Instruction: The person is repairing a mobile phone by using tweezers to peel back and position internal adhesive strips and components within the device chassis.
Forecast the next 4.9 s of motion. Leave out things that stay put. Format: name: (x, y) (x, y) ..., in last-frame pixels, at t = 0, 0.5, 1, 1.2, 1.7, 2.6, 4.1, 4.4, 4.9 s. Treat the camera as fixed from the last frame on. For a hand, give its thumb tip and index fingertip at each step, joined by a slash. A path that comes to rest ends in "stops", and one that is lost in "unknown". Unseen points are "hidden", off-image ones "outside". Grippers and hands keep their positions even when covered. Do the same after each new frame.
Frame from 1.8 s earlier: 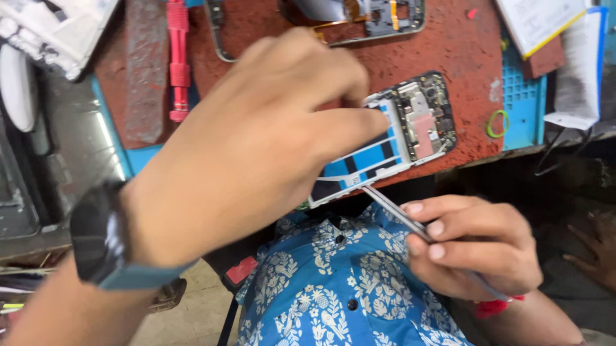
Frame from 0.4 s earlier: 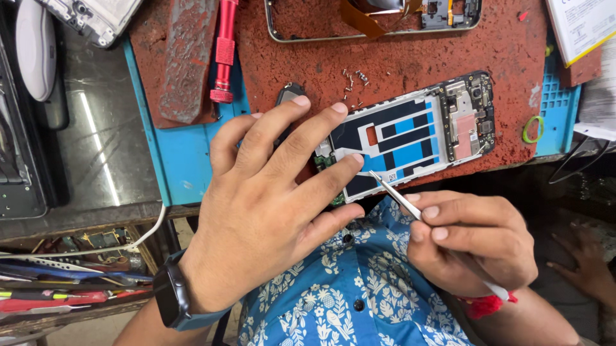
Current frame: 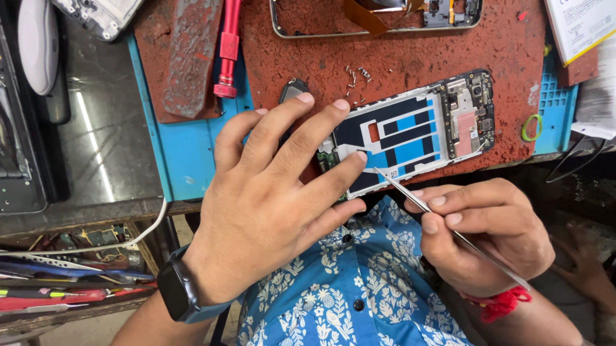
metal tweezers: (450, 229) (459, 221) (429, 233) (418, 234) (409, 230) (450, 230) (458, 198) (467, 192) (462, 206)
right hand: (424, 212)/(457, 212) (428, 201)/(448, 198) (399, 208)/(428, 214) (391, 211)/(424, 218) (380, 213)/(412, 218) (415, 208)/(446, 201) (439, 184)/(441, 176) (444, 172)/(440, 172) (434, 180)/(437, 177)

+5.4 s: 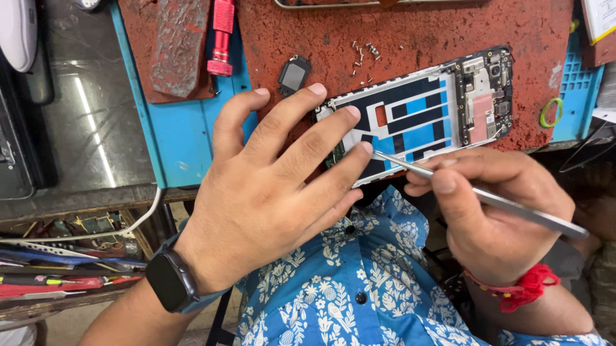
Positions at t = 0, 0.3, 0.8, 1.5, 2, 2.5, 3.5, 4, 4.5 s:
metal tweezers: (479, 194) (524, 242) (441, 172) (450, 173) (438, 168) (433, 171) (442, 164) (439, 166) (437, 168)
left hand: (350, 196)/(359, 151) (352, 194)/(355, 151) (353, 195)/(349, 143) (347, 196)/(345, 138) (345, 193)/(340, 140) (343, 197)/(337, 144) (343, 200)/(338, 145) (342, 200)/(337, 143) (343, 200)/(338, 148)
right hand: (447, 172)/(452, 171) (485, 199)/(485, 185) (412, 170)/(376, 149) (420, 172)/(375, 154) (427, 169)/(371, 155) (424, 175)/(371, 156) (422, 170)/(370, 141) (411, 167)/(366, 136) (401, 161)/(365, 128)

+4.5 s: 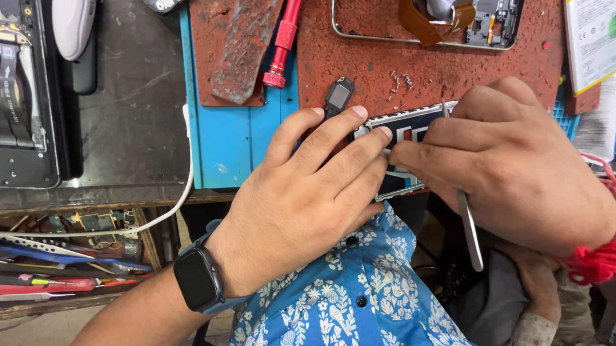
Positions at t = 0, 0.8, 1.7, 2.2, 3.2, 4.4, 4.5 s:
metal tweezers: (460, 187) (470, 187) (535, 192) (544, 200) (448, 207) (449, 194) (450, 193)
left hand: (376, 210)/(381, 163) (376, 208)/(380, 161) (369, 186)/(387, 150) (376, 181)/(389, 153) (375, 184)/(374, 169) (374, 184)/(371, 172) (374, 183)/(372, 174)
right hand: (425, 179)/(399, 147) (427, 177)/(407, 148) (507, 202)/(523, 198) (530, 206)/(543, 191) (400, 174)/(408, 155) stops

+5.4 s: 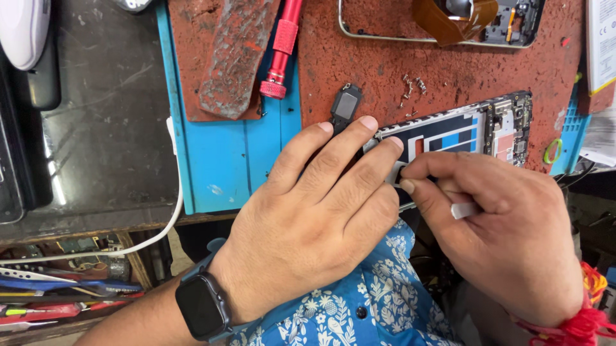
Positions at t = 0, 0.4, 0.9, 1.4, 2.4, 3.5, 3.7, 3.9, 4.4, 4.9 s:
metal tweezers: (466, 209) (476, 225) (467, 238) (554, 229) (535, 185) (537, 169) (539, 131) (536, 122) (477, 206) (453, 210)
left hand: (384, 207)/(380, 196) (386, 206)/(380, 197) (390, 208)/(379, 201) (390, 206)/(378, 202) (396, 218)/(403, 186) (395, 216)/(402, 186) (389, 216)/(401, 187) (386, 215)/(401, 184) (392, 216)/(395, 189) (391, 217)/(387, 197)
right hand: (415, 188)/(418, 169) (417, 189)/(419, 163) (419, 203)/(417, 161) (458, 192)/(474, 166) (467, 184)/(507, 183) (473, 178)/(497, 169) (464, 157)/(488, 136) (467, 159)/(487, 133) (427, 200)/(434, 167) (417, 194)/(422, 166)

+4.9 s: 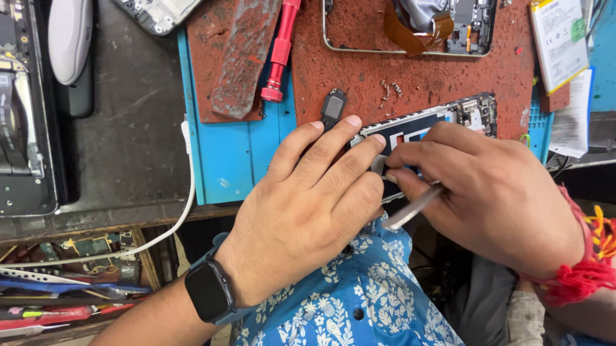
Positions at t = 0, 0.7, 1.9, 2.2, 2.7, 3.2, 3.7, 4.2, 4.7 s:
metal tweezers: (428, 195) (410, 181) (452, 191) (452, 224) (462, 160) (465, 155) stops
blue adhesive film strip: hidden hidden (423, 166) (433, 166) (419, 164) (426, 157) stops
left hand: (374, 201)/(368, 182) (375, 209)/(370, 184) (369, 196)/(401, 171) (375, 218)/(400, 175) (369, 206)/(404, 175) (368, 206)/(405, 174) (372, 205)/(401, 173) stops
right hand: (397, 184)/(400, 159) (403, 188)/(404, 159) (433, 181)/(419, 148) (437, 205)/(428, 178) (423, 168)/(428, 153) (422, 170)/(426, 146) (422, 166)/(425, 146) (420, 164)/(421, 144) (422, 162)/(431, 140)

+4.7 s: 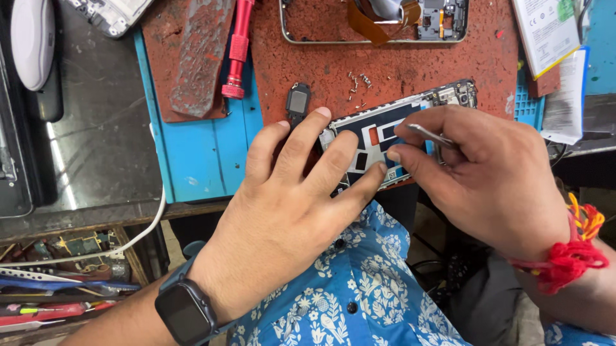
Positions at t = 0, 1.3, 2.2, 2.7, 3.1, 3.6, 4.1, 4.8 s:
metal tweezers: (443, 141) (441, 177) (422, 257) (432, 245) (432, 246) (547, 202) (450, 199) (451, 224)
blue adhesive film strip: (399, 146) (392, 158) (411, 153) stops
left hand: (347, 200)/(374, 166) (367, 209)/(375, 156) (369, 182)/(379, 165) (382, 177)/(386, 168) (389, 171)/(380, 167) (375, 173)/(379, 169) (383, 175)/(378, 170) (387, 164)/(371, 159)
right hand: (399, 154)/(407, 131) (394, 169)/(400, 148) (422, 233)/(431, 218) (426, 219)/(437, 205) (421, 217)/(433, 209) (488, 199)/(479, 170) (455, 219)/(431, 177) (433, 222)/(428, 198)

